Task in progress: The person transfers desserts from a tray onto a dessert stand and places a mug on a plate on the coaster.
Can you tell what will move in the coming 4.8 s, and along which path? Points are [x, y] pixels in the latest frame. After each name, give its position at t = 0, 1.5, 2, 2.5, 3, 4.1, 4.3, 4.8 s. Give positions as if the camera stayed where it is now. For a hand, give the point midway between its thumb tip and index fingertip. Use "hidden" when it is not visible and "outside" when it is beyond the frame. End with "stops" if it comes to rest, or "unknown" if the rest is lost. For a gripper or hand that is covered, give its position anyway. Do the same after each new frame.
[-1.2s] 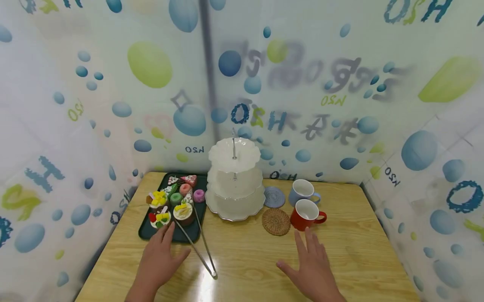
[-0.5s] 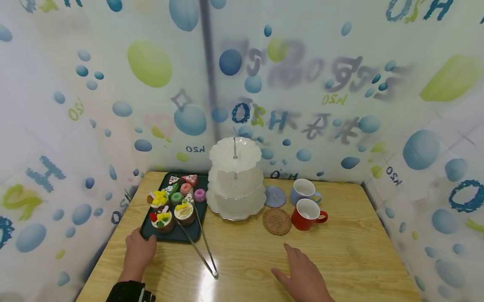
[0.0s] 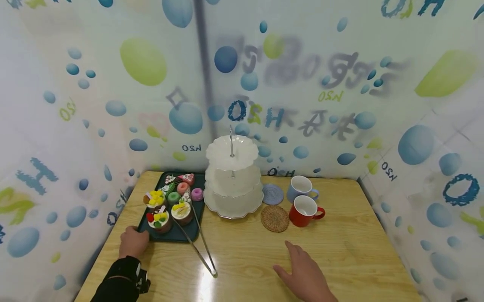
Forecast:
metal tongs: [200, 244] [193, 234] [194, 231] [193, 225] [190, 221] [188, 216] [188, 214] [185, 213]
pink round cake with yellow topping: [181, 212] [181, 212] [181, 212] [180, 210] [178, 210] [174, 204] stops
right hand: [284, 255] [206, 247] [209, 236] [208, 233] [205, 228] [205, 223] [204, 220] [200, 219]

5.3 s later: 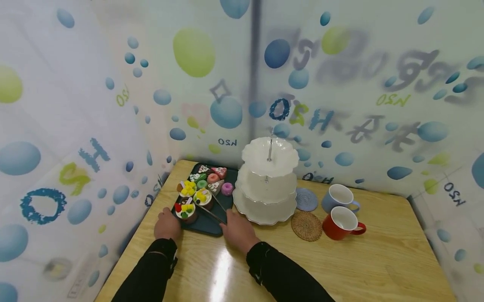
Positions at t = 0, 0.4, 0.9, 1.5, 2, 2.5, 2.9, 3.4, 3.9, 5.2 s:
metal tongs: [216, 210] [217, 213] [224, 210] [223, 205] [213, 193] [208, 195] [211, 199] [213, 201] [218, 204] [243, 221]
pink round cake with yellow topping: [203, 199] [204, 201] [207, 194] [207, 193] [207, 190] [205, 192] [206, 195] [208, 194] [207, 195] [227, 198]
right hand: [229, 220] [233, 224] [240, 223] [239, 218] [229, 203] [226, 205] [227, 212] [229, 214] [235, 218] [258, 235]

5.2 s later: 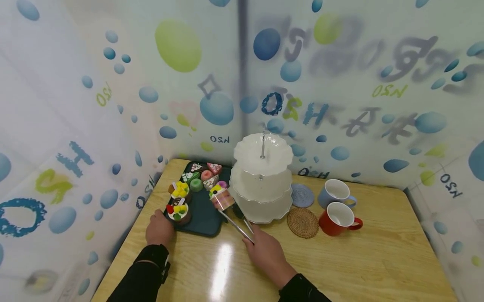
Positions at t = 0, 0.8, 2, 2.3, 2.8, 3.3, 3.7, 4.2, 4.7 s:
metal tongs: [237, 221] [260, 222] [259, 206] [256, 203] [253, 205] [247, 200] [237, 202] [233, 210] [217, 225]
pink round cake with yellow topping: [221, 198] [243, 204] hidden hidden hidden hidden hidden hidden hidden
right hand: [252, 234] [277, 238] [273, 221] [271, 218] [268, 222] [262, 214] [254, 217] [251, 223] [235, 233]

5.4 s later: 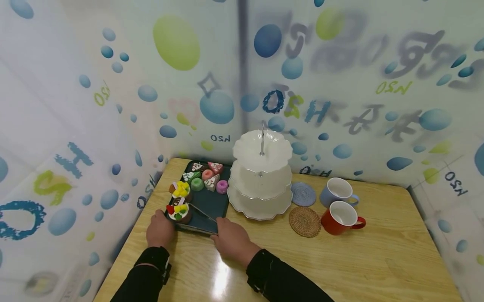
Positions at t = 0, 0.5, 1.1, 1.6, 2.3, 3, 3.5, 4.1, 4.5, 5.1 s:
metal tongs: [200, 221] [194, 218] [195, 220] [208, 217] [238, 211] [247, 209] [255, 210] [263, 212] [262, 220] [234, 213]
chocolate round cake with red, green and yellow fruit: [179, 212] [179, 212] [178, 212] [192, 206] [225, 195] [233, 192] [239, 197] hidden hidden hidden
right hand: [220, 229] [213, 227] [212, 228] [226, 226] [253, 221] [263, 221] [270, 223] [276, 224] [277, 231] [249, 224]

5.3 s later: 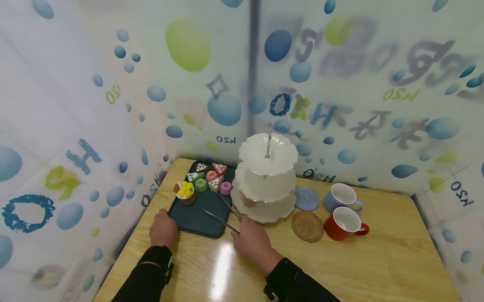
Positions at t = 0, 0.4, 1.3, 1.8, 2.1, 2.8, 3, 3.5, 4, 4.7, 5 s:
metal tongs: [225, 215] [208, 204] [196, 199] [199, 201] [203, 205] [224, 210] [232, 213] [260, 226] [277, 228] [288, 214] [286, 212]
brown round cake with yellow flowers and wafer: [185, 192] [185, 192] [185, 193] [187, 194] [190, 197] [211, 198] [217, 202] [244, 211] [261, 213] [278, 205] [275, 204]
right hand: [243, 226] [228, 213] [213, 205] [214, 209] [218, 213] [241, 219] [248, 225] [272, 238] [290, 243] [301, 225] [298, 223]

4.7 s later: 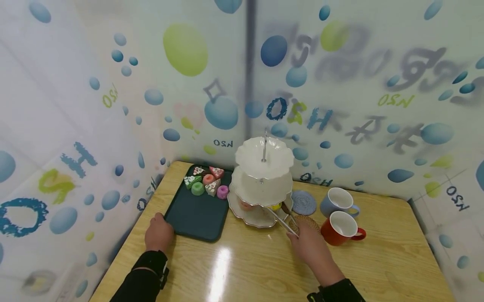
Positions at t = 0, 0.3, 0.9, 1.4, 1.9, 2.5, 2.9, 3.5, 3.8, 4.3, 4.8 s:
metal tongs: [284, 218] [282, 216] [287, 219] [278, 230] [249, 224] [235, 213] [228, 207] [219, 199] [218, 199] [219, 197] [218, 202]
left hand: [169, 221] [169, 221] [169, 221] [169, 221] [169, 220] [164, 226] stops
right hand: [297, 229] [294, 227] [300, 229] [293, 244] [264, 235] [252, 224] [243, 212] [237, 210] [235, 211] [235, 214] [235, 215]

